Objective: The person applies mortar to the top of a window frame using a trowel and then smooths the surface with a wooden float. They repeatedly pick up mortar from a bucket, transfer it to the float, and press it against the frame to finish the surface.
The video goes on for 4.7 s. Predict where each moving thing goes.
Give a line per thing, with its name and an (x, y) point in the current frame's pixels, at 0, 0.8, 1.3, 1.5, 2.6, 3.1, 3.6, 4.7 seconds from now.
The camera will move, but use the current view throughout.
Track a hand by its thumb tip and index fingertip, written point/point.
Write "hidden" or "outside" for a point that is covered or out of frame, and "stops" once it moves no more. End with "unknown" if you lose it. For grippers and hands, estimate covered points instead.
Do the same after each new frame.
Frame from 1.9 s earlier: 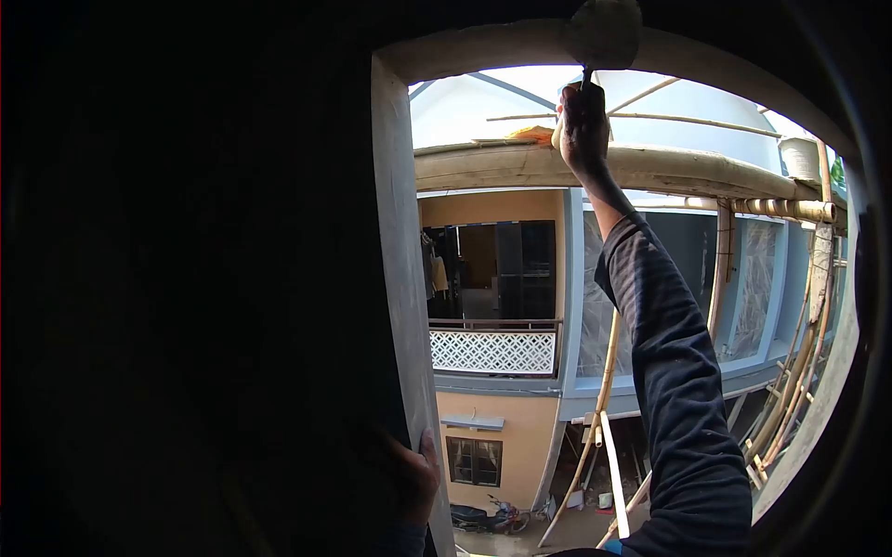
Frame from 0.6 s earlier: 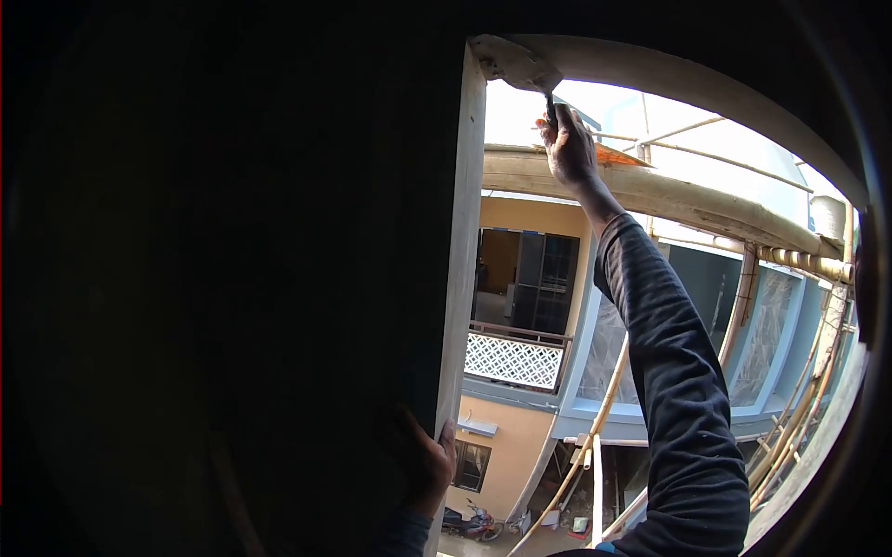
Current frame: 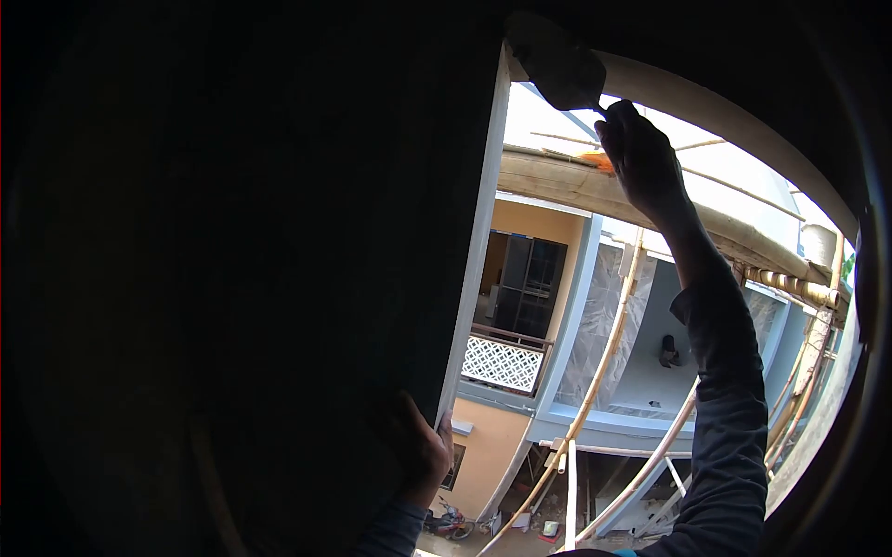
metal trowel with wooden handle: (563, 71) (703, 80) (576, 68) (619, 63) (735, 125) (610, 78) (740, 76) (720, 74)
right hand: (599, 125)/(612, 118) (724, 97)/(732, 100) (613, 76)/(623, 73) (644, 78)/(655, 78) (760, 158)/(769, 168) (638, 111)/(652, 118) (784, 124)/(791, 117) (747, 91)/(750, 76)

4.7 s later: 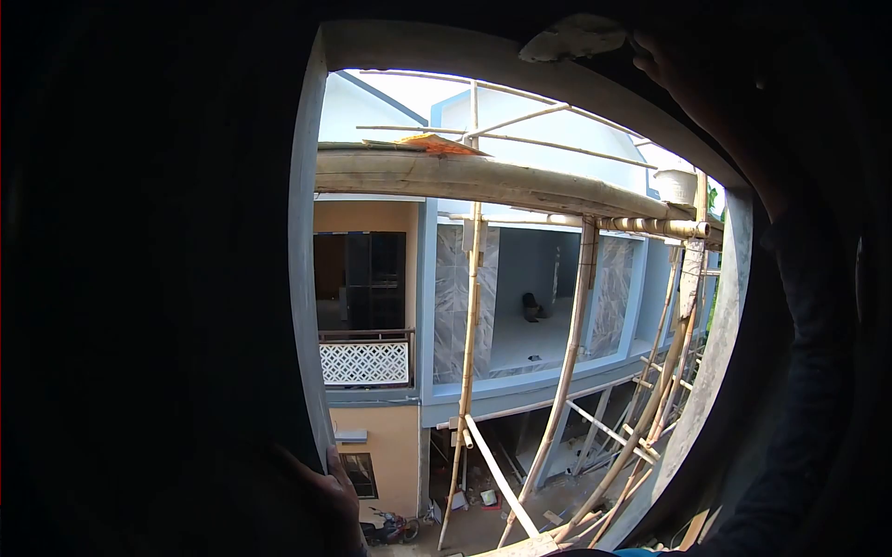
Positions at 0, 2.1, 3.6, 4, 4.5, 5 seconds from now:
metal trowel with wooden handle: (581, 38) outside outside outside outside outside
left hand: (326, 454)/(272, 443) (310, 440)/(277, 428) outside/(443, 554) outside outside outside
right hand: (612, 52)/(618, 38) outside outside outside outside outside

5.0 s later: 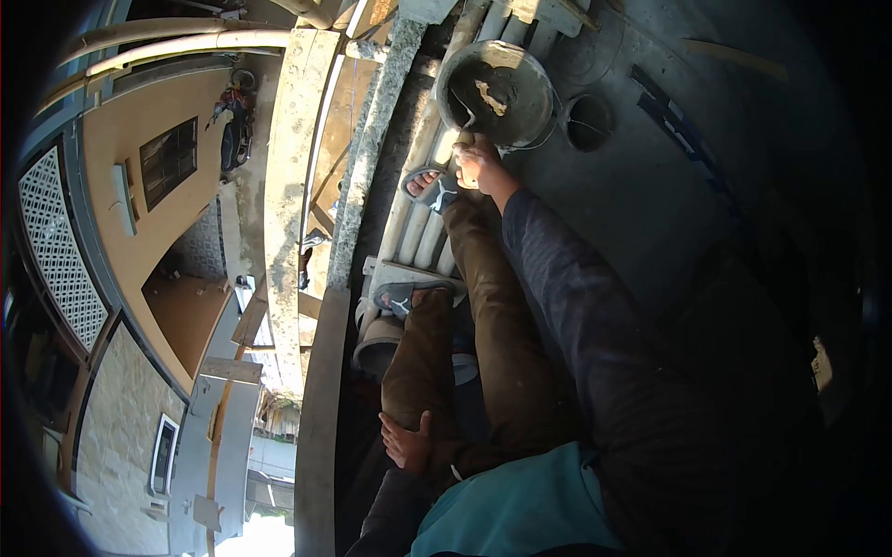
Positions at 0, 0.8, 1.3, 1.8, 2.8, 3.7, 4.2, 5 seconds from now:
metal trowel with wooden handle: (471, 111) (495, 101) (492, 107) (465, 127) (476, 151) (476, 151) hidden hidden
rectangular ridged plastering float: hidden hidden hidden hidden (380, 343) (377, 382) (301, 506) hidden
left hand: (428, 411)/(378, 413) (433, 412)/(385, 414) (426, 413)/(386, 418) (421, 420)/(402, 419) (389, 344)/(379, 349) (378, 383)/(387, 384) (319, 502)/(303, 492) outside
right hand: (449, 141)/(456, 146) (498, 141)/(503, 131) (497, 174)/(508, 149) (426, 228)/(449, 214) (450, 331)/(428, 297) (410, 345)/(379, 326) (285, 520)/(292, 509) unknown

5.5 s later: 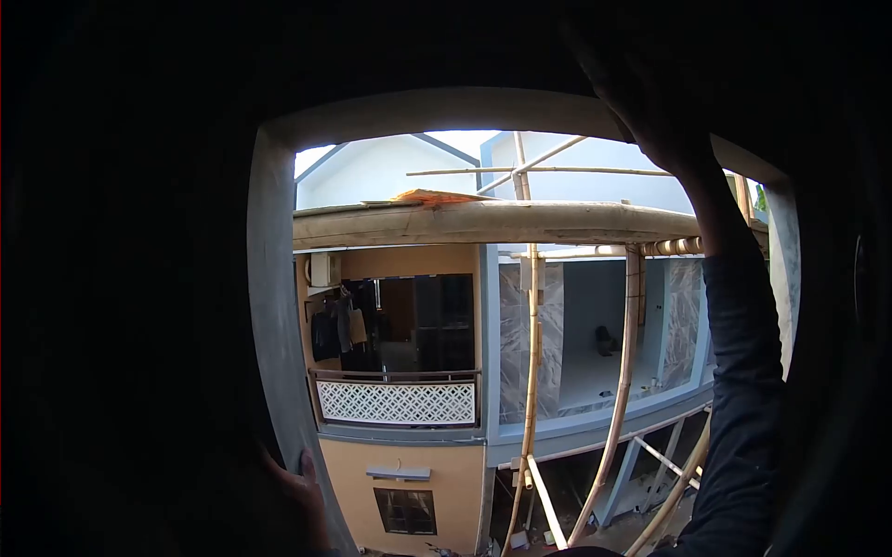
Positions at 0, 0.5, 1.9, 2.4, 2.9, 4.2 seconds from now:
rectangular ridged plastering float: (596, 72) (655, 112) (759, 168) (722, 150) (582, 69) (467, 99)
right hand: (605, 94)/(602, 51) (627, 83)/(635, 73) (743, 135)/(749, 122) (710, 128)/(717, 104) (580, 84)/(583, 39) (438, 84)/(446, 46)

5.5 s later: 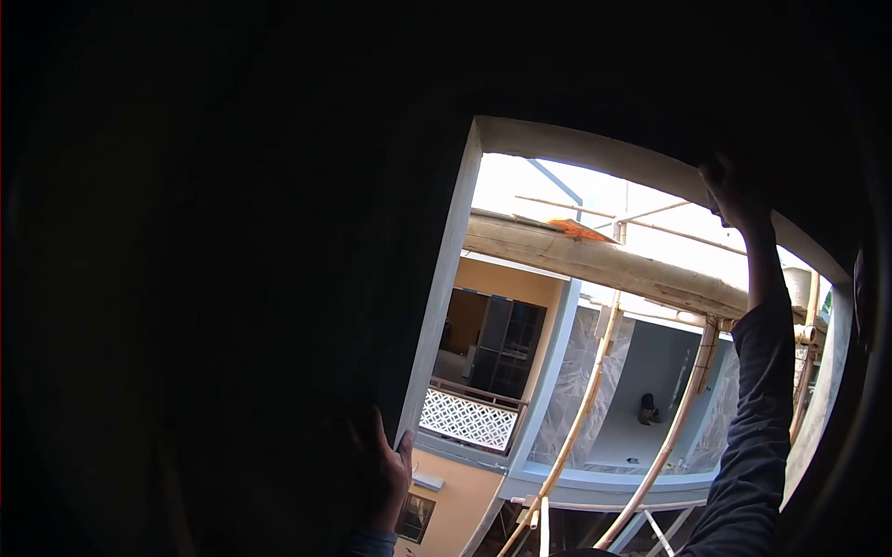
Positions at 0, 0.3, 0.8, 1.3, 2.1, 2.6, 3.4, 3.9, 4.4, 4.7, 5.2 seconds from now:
rectangular ridged plastering float: (719, 181) (687, 130) (538, 47) (644, 91) (618, 395) outside outside outside outside outside (528, 404)
left hand: (407, 438)/(367, 408) (406, 437)/(368, 410) (410, 436)/(373, 409) (412, 437)/(373, 409) (411, 434)/(367, 408) (414, 442)/(358, 418) outside outside outside outside (401, 451)/(362, 425)
right hand: (707, 164)/(717, 149) (699, 142)/(712, 97) (584, 77)/(547, 1) (661, 123)/(665, 57) (609, 423)/(635, 374) outside outside outside outside outside (531, 426)/(532, 382)

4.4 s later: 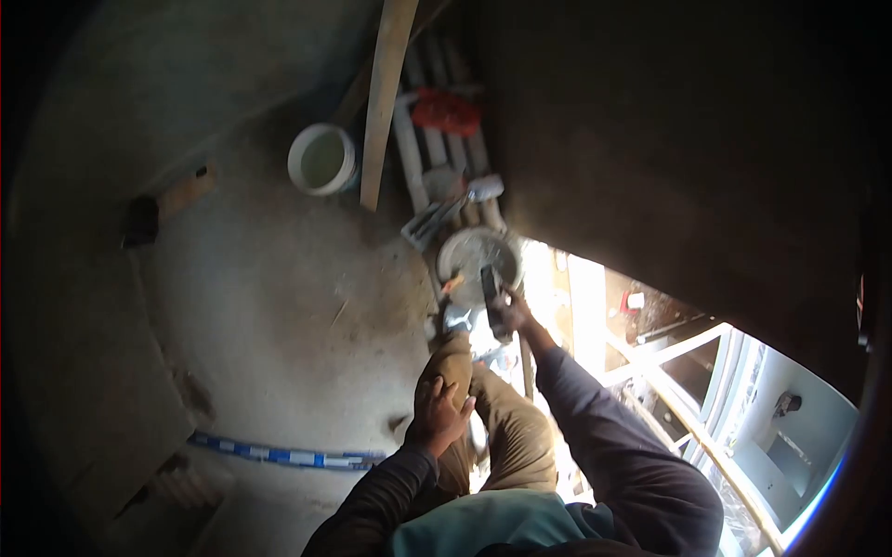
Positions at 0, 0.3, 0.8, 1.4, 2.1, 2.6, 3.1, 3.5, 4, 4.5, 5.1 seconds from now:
rectangular ridged plastering float: (495, 299) (619, 384) hidden hidden hidden hidden hidden hidden hidden hidden hidden
left hand: (471, 398)/(455, 380) (650, 407)/(597, 320) unknown
right hand: (501, 291)/(496, 284) (628, 380)/(633, 349) unknown

